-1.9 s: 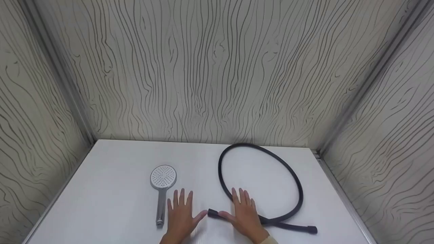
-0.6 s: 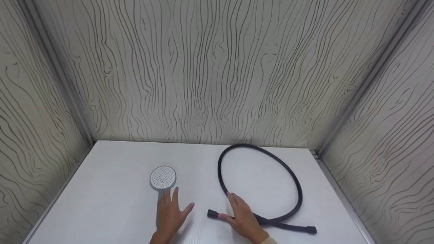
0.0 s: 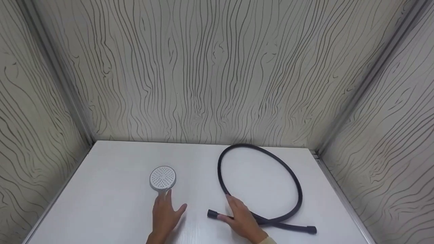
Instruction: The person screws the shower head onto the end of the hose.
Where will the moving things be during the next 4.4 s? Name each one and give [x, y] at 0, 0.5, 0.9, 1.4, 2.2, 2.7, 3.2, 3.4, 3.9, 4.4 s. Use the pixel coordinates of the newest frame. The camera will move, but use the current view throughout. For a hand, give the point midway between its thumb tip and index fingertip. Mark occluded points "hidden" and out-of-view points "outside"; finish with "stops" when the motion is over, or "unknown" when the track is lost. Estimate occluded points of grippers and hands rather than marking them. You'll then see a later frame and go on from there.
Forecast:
left hand: [183, 203] [179, 203] [177, 204] [175, 205] [167, 205] [171, 210] [171, 209] [172, 209] [173, 207] [175, 204]
right hand: [227, 210] [226, 213] [224, 216] [223, 218] [223, 224] [220, 229] [218, 227] [219, 226] [217, 220] [214, 214]

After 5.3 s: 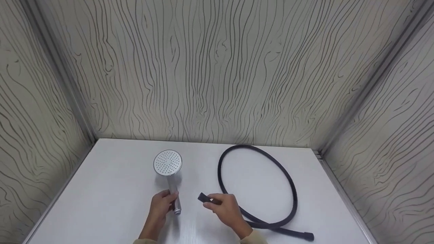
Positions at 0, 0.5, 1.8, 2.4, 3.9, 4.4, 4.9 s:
chrome handheld shower head: [170, 174] [167, 171] [159, 160] stops
left hand: [181, 195] [179, 192] [179, 182] stops
right hand: [209, 207] [204, 205] [198, 208] stops

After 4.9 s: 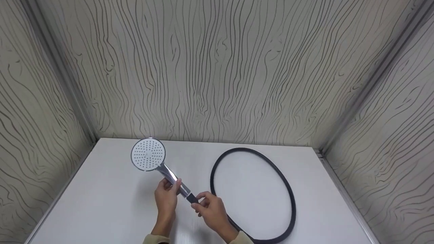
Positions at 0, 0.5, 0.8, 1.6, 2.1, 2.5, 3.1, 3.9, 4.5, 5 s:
black shower hose: [262, 155] [263, 155] [263, 154] [263, 153] [263, 154] [263, 152] [263, 154] [262, 154] [262, 144] [262, 145]

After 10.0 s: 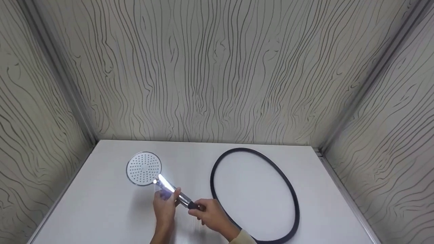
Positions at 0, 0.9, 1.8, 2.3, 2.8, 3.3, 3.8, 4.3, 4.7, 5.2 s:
chrome handheld shower head: [155, 177] [152, 181] [153, 181] [152, 180] [150, 181] [146, 182] [137, 183] [128, 182] [128, 183] [141, 187]
left hand: [180, 193] [176, 196] [176, 197] [175, 195] [174, 195] [169, 195] [161, 194] [153, 192] [153, 193] [165, 199]
right hand: [193, 216] [194, 220] [195, 219] [196, 218] [197, 219] [207, 222] [232, 220] [244, 241] outside outside

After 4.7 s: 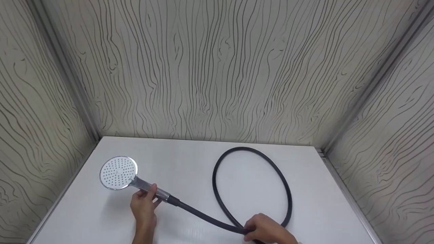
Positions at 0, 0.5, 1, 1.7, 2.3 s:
chrome handheld shower head: [132, 180] [144, 184] [159, 190] [165, 200] [167, 203]
left hand: [156, 191] [168, 196] [182, 203] [189, 216] [188, 220]
right hand: outside [237, 243] [209, 229] [205, 231] [206, 235]

